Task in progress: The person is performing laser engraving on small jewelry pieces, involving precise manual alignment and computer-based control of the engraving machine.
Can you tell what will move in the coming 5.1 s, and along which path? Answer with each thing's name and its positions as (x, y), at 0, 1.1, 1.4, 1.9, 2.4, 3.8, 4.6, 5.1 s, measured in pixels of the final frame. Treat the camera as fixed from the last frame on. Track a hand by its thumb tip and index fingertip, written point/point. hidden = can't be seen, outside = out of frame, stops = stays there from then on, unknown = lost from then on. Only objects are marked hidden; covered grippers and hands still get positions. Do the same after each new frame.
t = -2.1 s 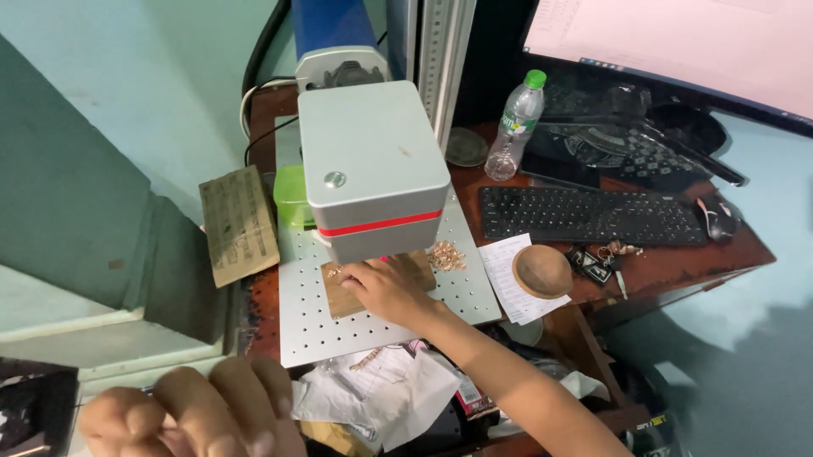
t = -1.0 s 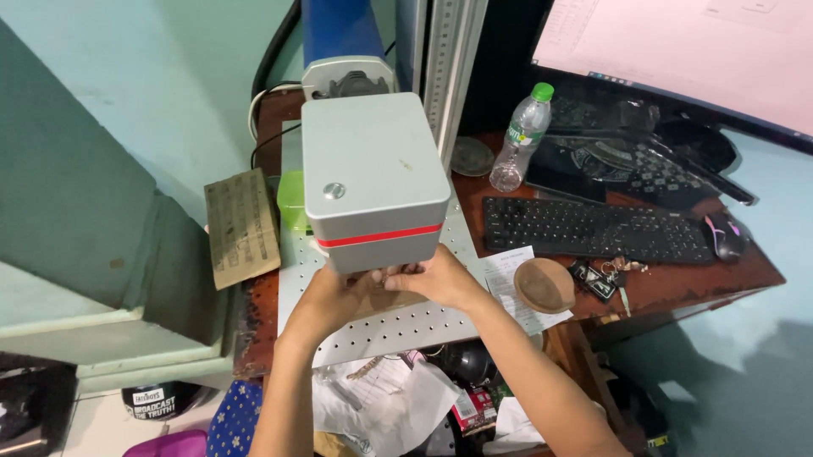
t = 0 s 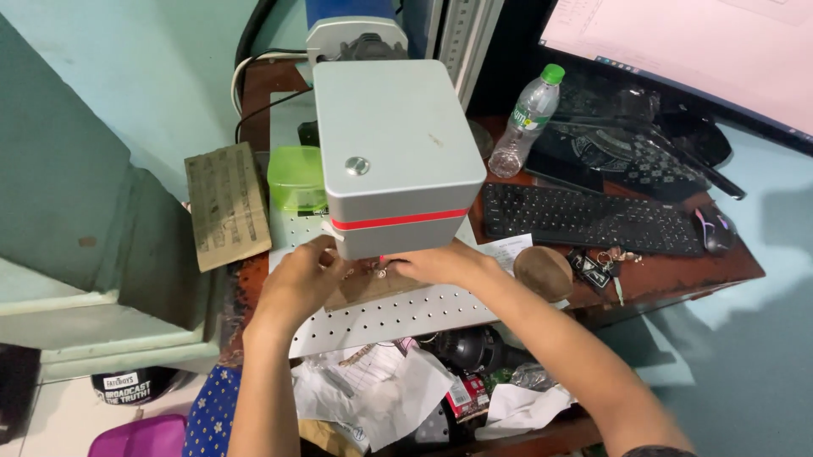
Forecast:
left hand: (347, 264)/(341, 253) (339, 242)/(333, 238) (338, 245)/(331, 240) (334, 247)/(328, 242) (329, 252)/(332, 243) (355, 317)/(325, 258) (355, 318)/(320, 267) (355, 318)/(317, 275)
right hand: (393, 264)/(383, 263) (420, 247)/(410, 243) (416, 250)/(407, 245) (415, 253)/(406, 247) (430, 255)/(422, 247) (430, 298)/(430, 271) stops

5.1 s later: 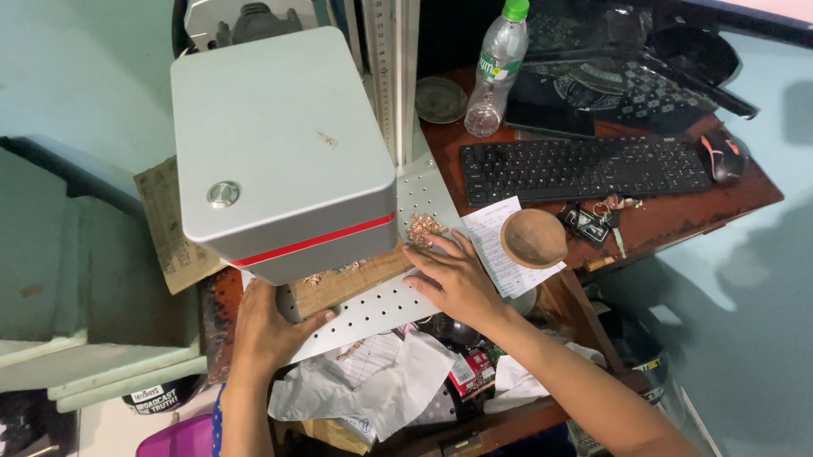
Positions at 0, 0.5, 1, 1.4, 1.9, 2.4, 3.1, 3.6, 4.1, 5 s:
small rose-gold jewelry piece: hidden hidden hidden hidden hidden hidden hidden (422, 223) (382, 256) (342, 273)
left hand: (333, 315)/(289, 275) (335, 315)/(288, 268) (336, 317)/(290, 263) (336, 318)/(288, 267) (335, 318)/(287, 272) (335, 317)/(290, 268) (297, 291)/(293, 285) (304, 284)/(299, 287) (283, 281)/(285, 282) (338, 277)/(338, 279)
right hand: (408, 283)/(404, 252) (408, 284)/(407, 248) (510, 204)/(539, 181) (512, 201)/(541, 181) (500, 201)/(520, 184) (356, 268)/(357, 263) (430, 228)/(431, 228) (421, 223)/(423, 216) (385, 266)/(379, 257) (345, 290)/(342, 280)

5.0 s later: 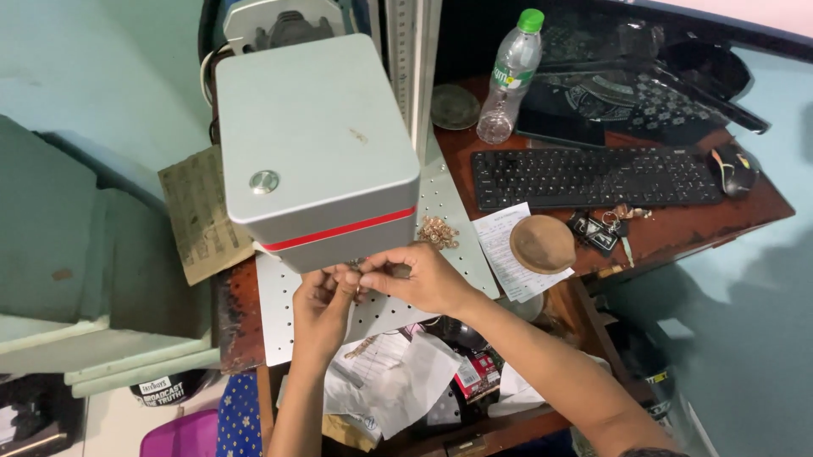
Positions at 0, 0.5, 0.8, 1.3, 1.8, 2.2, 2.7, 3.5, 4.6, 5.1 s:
left hand: (353, 271)/(352, 274) (360, 282)/(363, 283) (366, 288)/(367, 288) (289, 264)/(296, 258) (292, 262)/(299, 255) (293, 262)/(300, 256) (292, 262)/(299, 255) (347, 328)/(302, 252) (338, 322)/(302, 255) (336, 327)/(301, 259)
right hand: (360, 284)/(358, 274) (366, 279)/(360, 276) (369, 283)/(359, 282) (374, 251)/(362, 246) (361, 242)/(350, 233) (354, 236)/(346, 224) (351, 232)/(346, 215) (420, 270)/(416, 246) (375, 250)/(377, 236) (389, 250)/(392, 229)

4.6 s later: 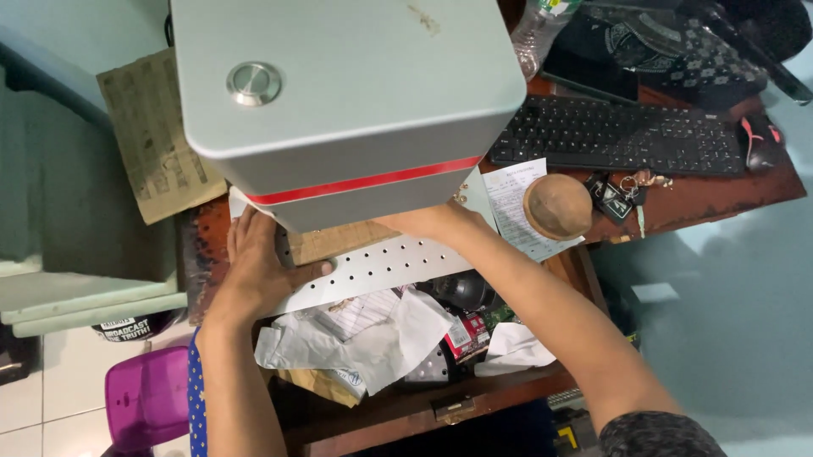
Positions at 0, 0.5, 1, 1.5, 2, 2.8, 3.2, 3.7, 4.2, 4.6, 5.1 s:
flat wooden board: (349, 234) (349, 234) (349, 234) (349, 234) (349, 234) (349, 234) (349, 234) (356, 227) (367, 230) stops
left hand: (326, 278)/(284, 198) (323, 283)/(283, 203) (316, 282)/(283, 206) (327, 276)/(281, 189) (326, 274)/(278, 189) (326, 278)/(277, 193) (327, 281)/(278, 195) (326, 283)/(277, 198) (323, 282)/(291, 212) stops
right hand: (370, 199)/(373, 182) (387, 200)/(391, 176) (365, 204)/(367, 200) (361, 191)/(363, 185) (412, 190)/(412, 184) (436, 204)/(436, 194) (417, 204)/(417, 190) (423, 222)/(424, 203) (432, 227)/(431, 218) stops

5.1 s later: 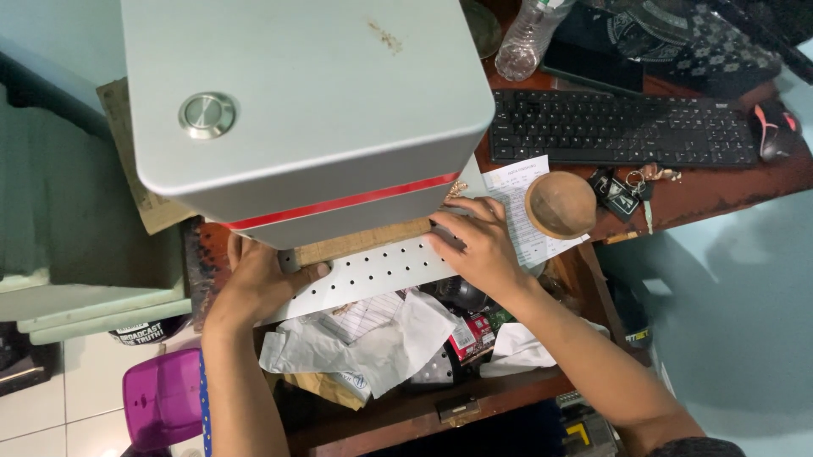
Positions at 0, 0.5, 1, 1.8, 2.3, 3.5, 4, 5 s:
left hand: (322, 285)/(290, 223) (324, 283)/(292, 218) (326, 284)/(295, 217) (326, 284)/(289, 219) (328, 282)/(285, 213) (330, 283)/(289, 213) (332, 288)/(290, 211) (309, 231)/(298, 215)
right hand: (428, 231)/(431, 219) (429, 232)/(430, 219) (429, 233)/(430, 219) (433, 233)/(427, 214) (433, 233)/(426, 212) (539, 154)/(573, 146) (503, 172)/(523, 152) (442, 179)/(455, 174)

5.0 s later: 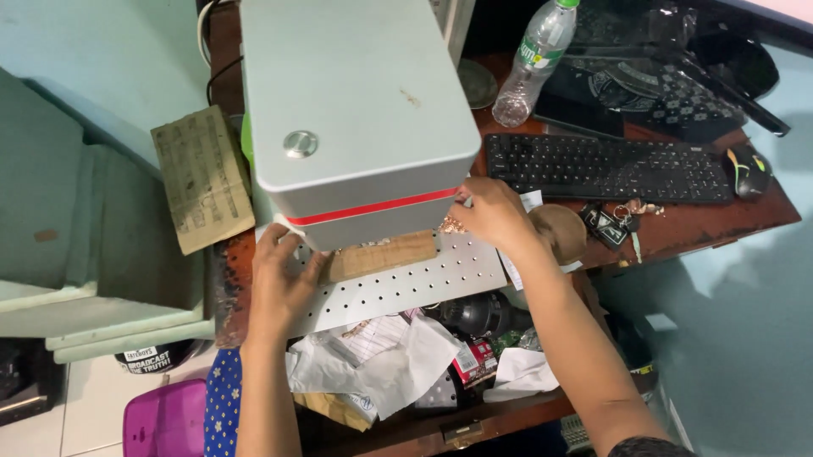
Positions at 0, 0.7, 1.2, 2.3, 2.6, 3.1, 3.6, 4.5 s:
small rose-gold jewelry piece: (456, 201) (400, 230) (351, 255) (364, 246) (364, 247) (363, 244) (363, 242) (369, 240)
left hand: (326, 253)/(316, 239) (327, 254)/(324, 242) (347, 253)/(346, 249) (356, 258)/(354, 251) (363, 265)/(358, 253) (362, 263)/(359, 253) (360, 263)/(361, 252) (351, 276)/(318, 237)
right hand: (445, 209)/(456, 205) (398, 239)/(402, 231) (355, 259)/(357, 250) (361, 239)/(365, 237) (362, 235)/(364, 230) (414, 220)/(410, 212) (420, 240)/(417, 228) (390, 234)/(389, 212)

